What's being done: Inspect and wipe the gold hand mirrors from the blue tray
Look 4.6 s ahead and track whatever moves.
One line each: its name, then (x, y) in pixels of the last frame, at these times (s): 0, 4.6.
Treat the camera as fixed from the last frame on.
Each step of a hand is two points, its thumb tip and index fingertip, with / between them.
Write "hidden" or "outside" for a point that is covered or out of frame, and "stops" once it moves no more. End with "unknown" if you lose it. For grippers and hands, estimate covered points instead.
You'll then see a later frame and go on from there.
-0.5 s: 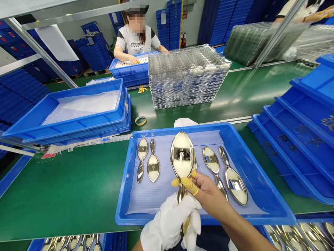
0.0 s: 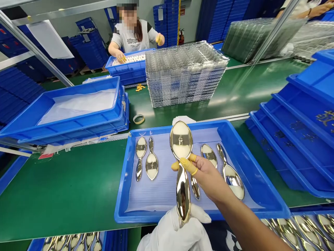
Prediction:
gold hand mirror: (182, 167) (180, 197)
left hand: (199, 218)/(206, 221) (173, 194)/(163, 173)
right hand: (177, 155)/(170, 158) (180, 217)/(177, 217)

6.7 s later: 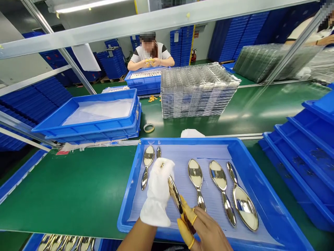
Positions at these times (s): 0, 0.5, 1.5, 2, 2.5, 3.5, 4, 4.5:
gold hand mirror: (180, 206) (204, 180) (186, 174) (187, 180) (187, 180) (194, 173) (191, 178) (193, 177)
right hand: (184, 218)/(181, 226) (207, 172)/(195, 178) (188, 173)/(184, 185) (189, 168)/(185, 178) (191, 176)/(179, 187) (192, 168)/(190, 178) (193, 168)/(189, 175) (187, 169)/(188, 175)

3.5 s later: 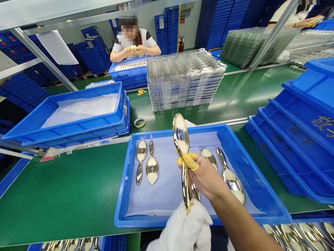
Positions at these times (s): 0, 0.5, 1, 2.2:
gold hand mirror: (184, 160) (182, 165) (184, 165) (176, 191)
gold hand mirror: (194, 183) (194, 183) (194, 183) (191, 175)
left hand: (189, 198)/(200, 212) (191, 207)/(201, 222) (191, 207)/(202, 210) (170, 196)/(165, 202)
right hand: (181, 155)/(181, 166) (181, 155)/(180, 163) (176, 158)/(179, 163) (191, 180)/(192, 175)

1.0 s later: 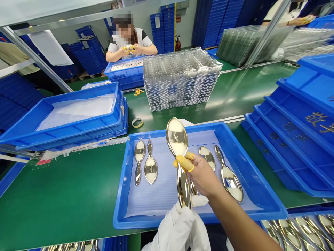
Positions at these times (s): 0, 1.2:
gold hand mirror: (181, 164) (175, 190)
gold hand mirror: (192, 181) (190, 174)
left hand: (189, 206)/(201, 209) (169, 196)/(164, 201)
right hand: (173, 157)/(176, 163) (190, 178)/(191, 173)

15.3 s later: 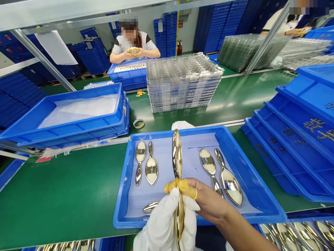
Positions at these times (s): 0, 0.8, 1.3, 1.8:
gold hand mirror: (178, 185) (184, 170) (182, 170) (174, 169)
left hand: (173, 189)/(187, 198) (200, 210)/(203, 202) (193, 207)/(185, 182) (181, 193)/(183, 182)
right hand: (180, 180)/(170, 189) (186, 161)/(179, 174) (184, 164)/(179, 182) (175, 165)/(172, 178)

